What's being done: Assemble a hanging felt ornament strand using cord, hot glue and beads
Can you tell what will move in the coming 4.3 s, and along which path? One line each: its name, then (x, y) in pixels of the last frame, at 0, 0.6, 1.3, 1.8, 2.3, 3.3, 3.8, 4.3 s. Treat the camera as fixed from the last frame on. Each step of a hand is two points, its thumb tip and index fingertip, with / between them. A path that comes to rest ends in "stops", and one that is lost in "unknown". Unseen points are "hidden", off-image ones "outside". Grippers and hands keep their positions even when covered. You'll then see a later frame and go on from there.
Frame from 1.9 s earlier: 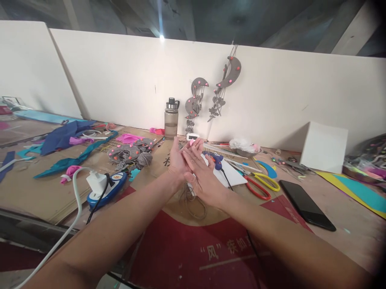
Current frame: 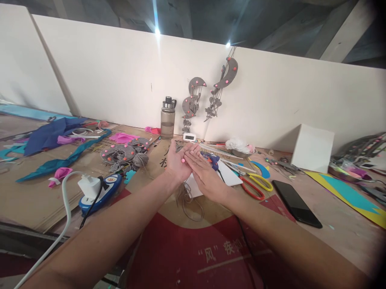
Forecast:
small pink bead: (183, 160) (178, 155) (180, 156) (178, 157) (186, 156) hidden hidden (191, 167)
right hand: (193, 170)/(182, 156) (181, 177)/(180, 156) (183, 178)/(182, 157) (181, 178)/(178, 158) (191, 164)/(186, 157) (175, 160)/(177, 138) unknown

